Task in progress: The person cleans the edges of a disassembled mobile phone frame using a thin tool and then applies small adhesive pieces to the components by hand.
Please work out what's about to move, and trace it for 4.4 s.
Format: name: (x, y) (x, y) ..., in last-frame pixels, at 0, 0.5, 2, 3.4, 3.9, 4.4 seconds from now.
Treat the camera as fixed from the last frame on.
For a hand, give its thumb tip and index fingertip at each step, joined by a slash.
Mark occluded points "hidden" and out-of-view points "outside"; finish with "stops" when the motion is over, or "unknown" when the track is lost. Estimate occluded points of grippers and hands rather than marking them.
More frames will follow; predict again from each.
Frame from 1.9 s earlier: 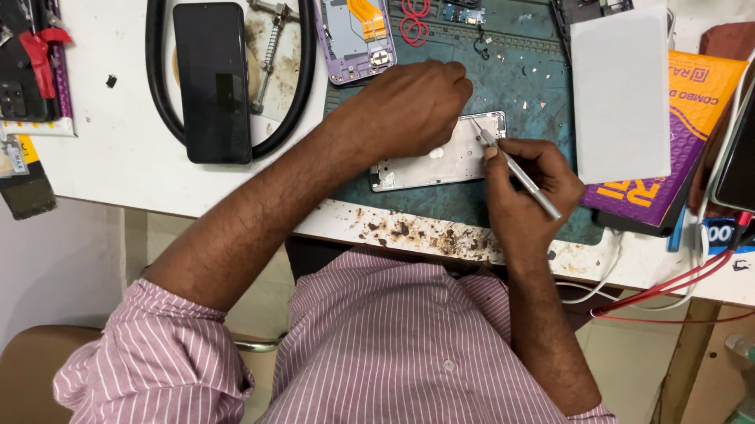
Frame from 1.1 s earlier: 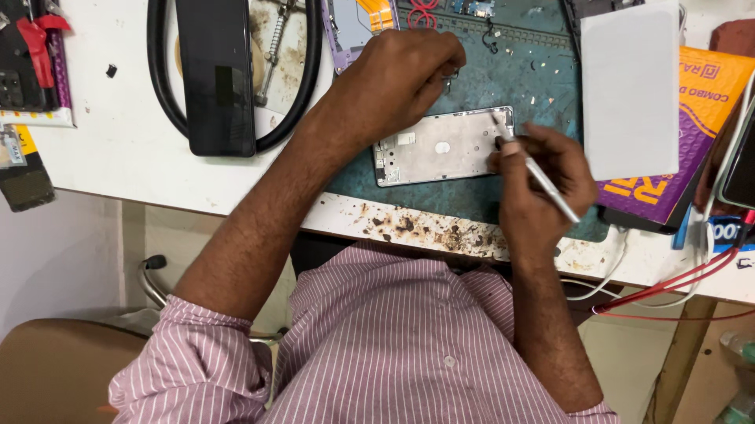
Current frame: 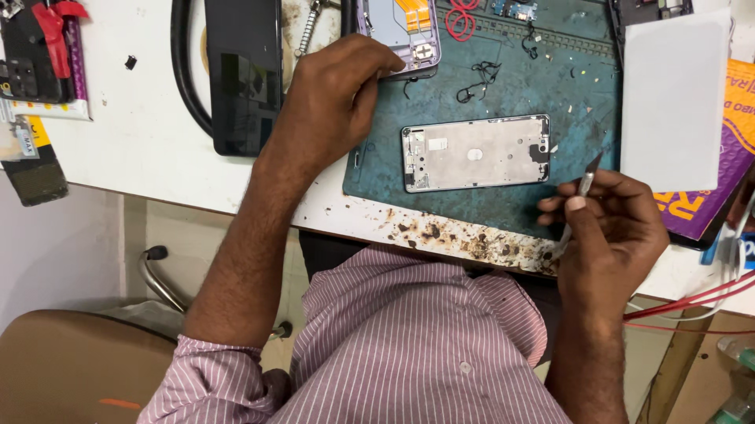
silver craft knife: (577, 206) (536, 195) (455, 167) stops
silver phone frame with dark edges: (475, 153) (475, 153) (490, 167) stops
left hand: (377, 74)/(395, 65) (398, 140)/(402, 113) (428, 221)/(432, 101) (429, 218)/(419, 93) (427, 217)/(420, 92) (429, 221)/(424, 97)
right hand: (575, 195)/(589, 180) (530, 193)/(536, 175) (458, 172)/(454, 155) (443, 171)/(447, 157) (453, 169)/(454, 156) (451, 169)/(452, 157)

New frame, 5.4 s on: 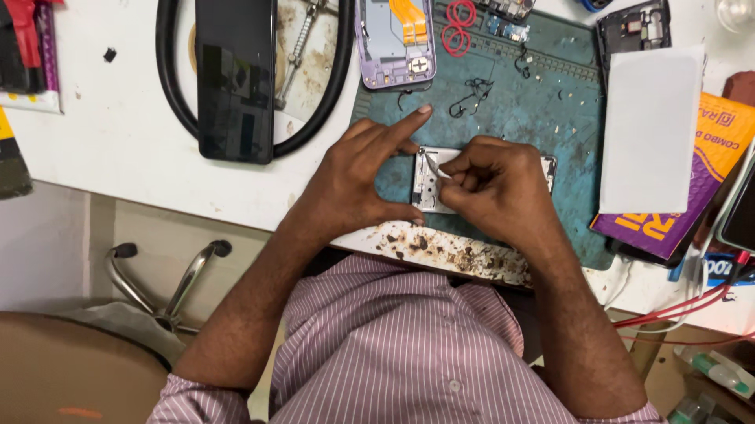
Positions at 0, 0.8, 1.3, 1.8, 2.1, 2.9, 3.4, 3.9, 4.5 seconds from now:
left hand: (423, 232)/(426, 109) (423, 229)/(425, 109) (424, 224)/(427, 105) (423, 225)/(428, 108) (424, 222)/(428, 101) (420, 221)/(426, 101) (424, 220)/(420, 109) (421, 222)/(422, 132) (416, 219)/(412, 178)
right hand: (448, 185)/(449, 175) (452, 174)/(450, 161) (454, 172)/(452, 161) (453, 173)/(451, 160) (453, 171)/(450, 161) (454, 171)/(460, 158) (446, 168)/(453, 160) (445, 172)/(452, 165) (448, 165)/(458, 163)

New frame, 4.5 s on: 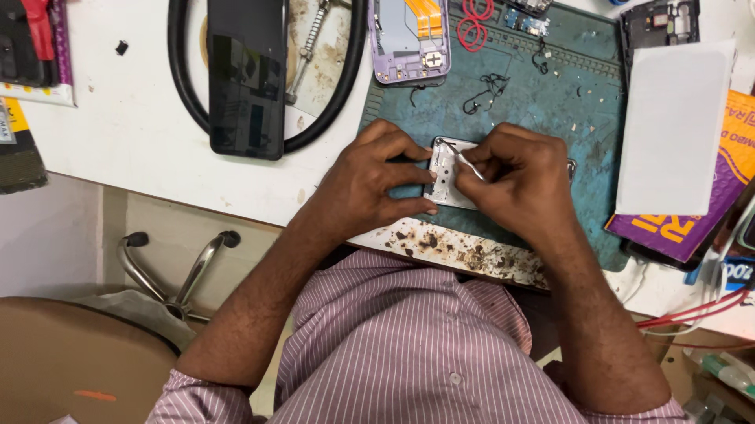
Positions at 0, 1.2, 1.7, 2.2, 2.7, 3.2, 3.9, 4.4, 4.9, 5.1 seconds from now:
left hand: (431, 218)/(429, 177) (429, 217)/(428, 178) (428, 216)/(428, 177) (429, 216)/(427, 178) (429, 212)/(428, 174) (435, 173)/(437, 139) stops

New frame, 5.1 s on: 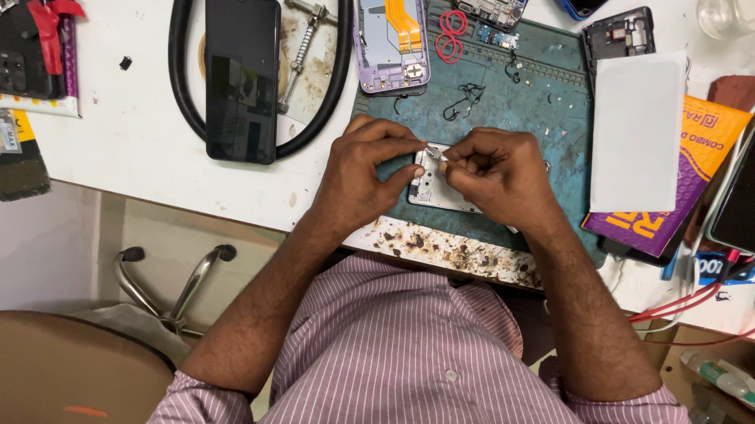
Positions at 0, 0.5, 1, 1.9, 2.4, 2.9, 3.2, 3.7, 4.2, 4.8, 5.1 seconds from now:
silver craft knife: (455, 168) (468, 176) (471, 176) (462, 176) (455, 178) (454, 183) (455, 182) (456, 174) (458, 180) (476, 178) (475, 174)
left hand: (420, 174)/(421, 147) (363, 164)/(350, 151) (370, 134)/(382, 127) (400, 130)/(404, 123) (417, 150)/(416, 116) (422, 168)/(419, 143) (423, 169)/(421, 144) (421, 167)/(426, 146) (419, 162)/(422, 145) (428, 150)/(421, 140) (412, 151)/(417, 145)
right hand: (446, 167)/(450, 165) (457, 171)/(456, 165) (458, 163)/(460, 158) (458, 176)/(454, 158) (454, 177)/(452, 167) (452, 176)/(449, 169) (452, 175)/(449, 168) (449, 172)/(450, 165) (446, 167)/(445, 164) (464, 155)/(460, 149) (462, 153)/(460, 147)

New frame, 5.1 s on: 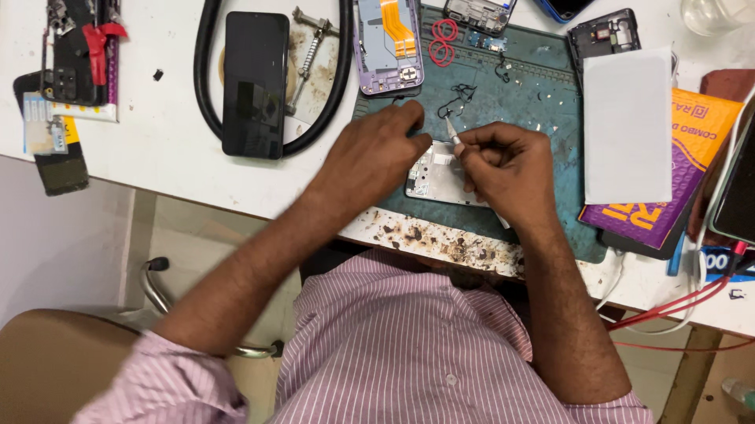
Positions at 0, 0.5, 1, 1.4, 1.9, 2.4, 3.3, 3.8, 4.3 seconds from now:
silver craft knife: (474, 170) (481, 167) (485, 161) (486, 160) (483, 159) (467, 143) (473, 162) stops
left hand: (413, 148)/(417, 142) (413, 142)/(403, 141) (413, 131)/(405, 130) (413, 136)/(409, 131) (419, 138)/(419, 131) (425, 138)/(429, 126) (424, 141)/(415, 125) (449, 140)/(439, 124) (420, 146)/(418, 136)
right hand: (461, 149)/(459, 145) (467, 141)/(466, 138) (471, 138)/(470, 135) (474, 136)/(470, 132) (473, 134)/(469, 129) (465, 134)/(466, 133) stops

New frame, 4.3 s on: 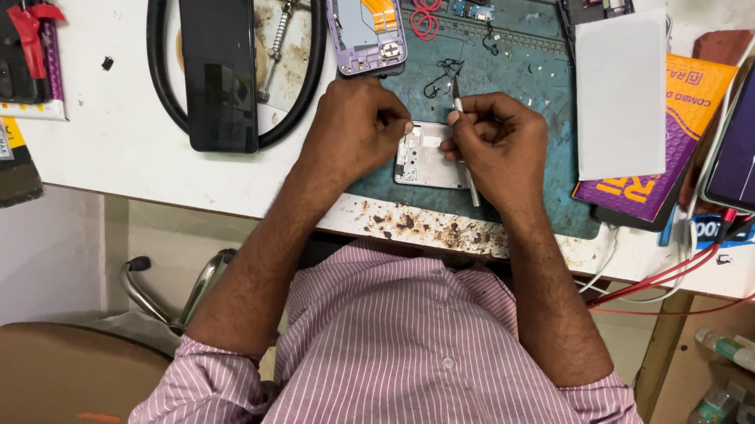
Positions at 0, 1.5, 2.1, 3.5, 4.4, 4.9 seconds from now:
silver craft knife: (465, 143) (498, 99) (525, 77) (525, 77) (452, 134) (422, 137)
silver phone frame with dark edges: (464, 157) (458, 156) (458, 156) (458, 156) (450, 148) (449, 153)
left hand: (405, 126)/(403, 116) (387, 121)/(395, 112) (399, 123)/(393, 116) (398, 120)/(397, 106) (395, 143)/(387, 120) (392, 133)/(388, 122)
right hand: (455, 115)/(456, 111) (489, 116)/(497, 74) (599, 131)/(620, 105) (647, 181)/(666, 169) (450, 144)/(448, 116) (429, 153)/(431, 132)

